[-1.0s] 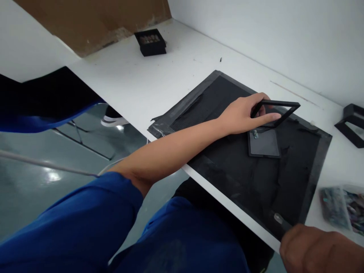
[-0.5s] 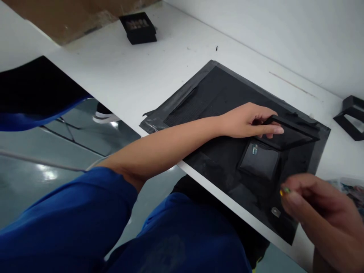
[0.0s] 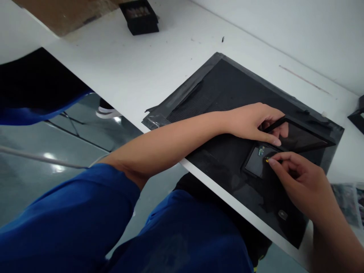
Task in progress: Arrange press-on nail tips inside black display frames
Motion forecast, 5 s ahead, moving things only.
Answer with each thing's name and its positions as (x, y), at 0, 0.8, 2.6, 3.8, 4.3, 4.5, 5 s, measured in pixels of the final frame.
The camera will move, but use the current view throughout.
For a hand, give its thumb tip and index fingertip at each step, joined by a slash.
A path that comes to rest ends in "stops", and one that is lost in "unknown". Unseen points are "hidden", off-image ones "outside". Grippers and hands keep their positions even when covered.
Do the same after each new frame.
yellow-accented nail tip: (267, 160) (268, 156) hidden (267, 151) stops
left hand: (282, 146)/(284, 140) (261, 151)/(279, 140) outside (342, 233)/(353, 232) (346, 233)/(355, 234) (354, 230)/(353, 230) (283, 183)/(278, 163)
right hand: (270, 161)/(271, 164) (270, 159)/(270, 158) outside unknown

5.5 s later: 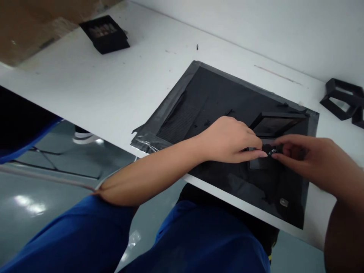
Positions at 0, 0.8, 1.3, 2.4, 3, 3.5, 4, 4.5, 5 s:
clear plastic tub of nail tips: (340, 177) (340, 177) (340, 177) (340, 177) (340, 177) (340, 181) (314, 191) (314, 191) (309, 183)
dark glossy nail tip: (271, 152) (264, 147) (262, 149) (262, 148) (263, 147) stops
left hand: (267, 156)/(255, 152) (248, 152)/(251, 145) (253, 151)/(256, 140) (254, 151)/(251, 142) (273, 157)/(253, 148) (294, 171)/(276, 163) (341, 179)/(332, 188) (336, 180)/(341, 184) (317, 174)/(317, 180)
right hand: (273, 156)/(273, 148) (270, 151)/(266, 151) (267, 151)/(263, 148) (266, 152)/(263, 145) unknown

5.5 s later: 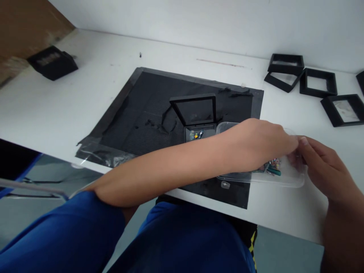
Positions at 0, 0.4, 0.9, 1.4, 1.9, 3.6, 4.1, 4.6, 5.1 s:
clear plastic tub of nail tips: (262, 161) (263, 161) (261, 160) (259, 160) (259, 156) hidden hidden (210, 125) (210, 125)
gray-blue nail tip: hidden hidden hidden hidden hidden (209, 154) (172, 149) (182, 156) (197, 161)
left hand: (267, 152)/(273, 155) (285, 167)/(291, 183) (261, 152)/(274, 156) (261, 137)/(281, 143) (229, 153)/(234, 156) (201, 151)/(210, 159) (171, 145)/(174, 155) (184, 153)/(184, 158) (191, 158)/(194, 157)
right hand: (297, 141)/(292, 156) (299, 140)/(281, 142) stops

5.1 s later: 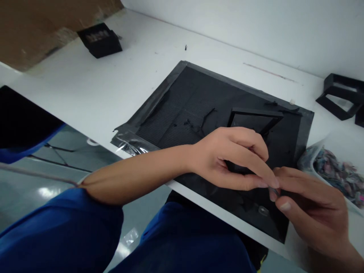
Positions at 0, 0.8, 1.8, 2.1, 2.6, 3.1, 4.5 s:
gray-blue nail tip: (273, 193) (267, 168) (278, 179) (279, 190) (268, 165) (249, 149) (261, 150)
left hand: (268, 188)/(272, 188) (257, 162)/(284, 159) (261, 175)/(281, 162) (271, 203)/(286, 177) (260, 151)/(274, 148) (257, 145)/(267, 149) (267, 173)/(273, 172)
right hand: (273, 200)/(262, 185) (263, 176)/(273, 164) (270, 185)/(288, 164) (273, 207)/(288, 175) (264, 178)/(278, 159) (250, 161)/(258, 154) (329, 173)/(334, 164)

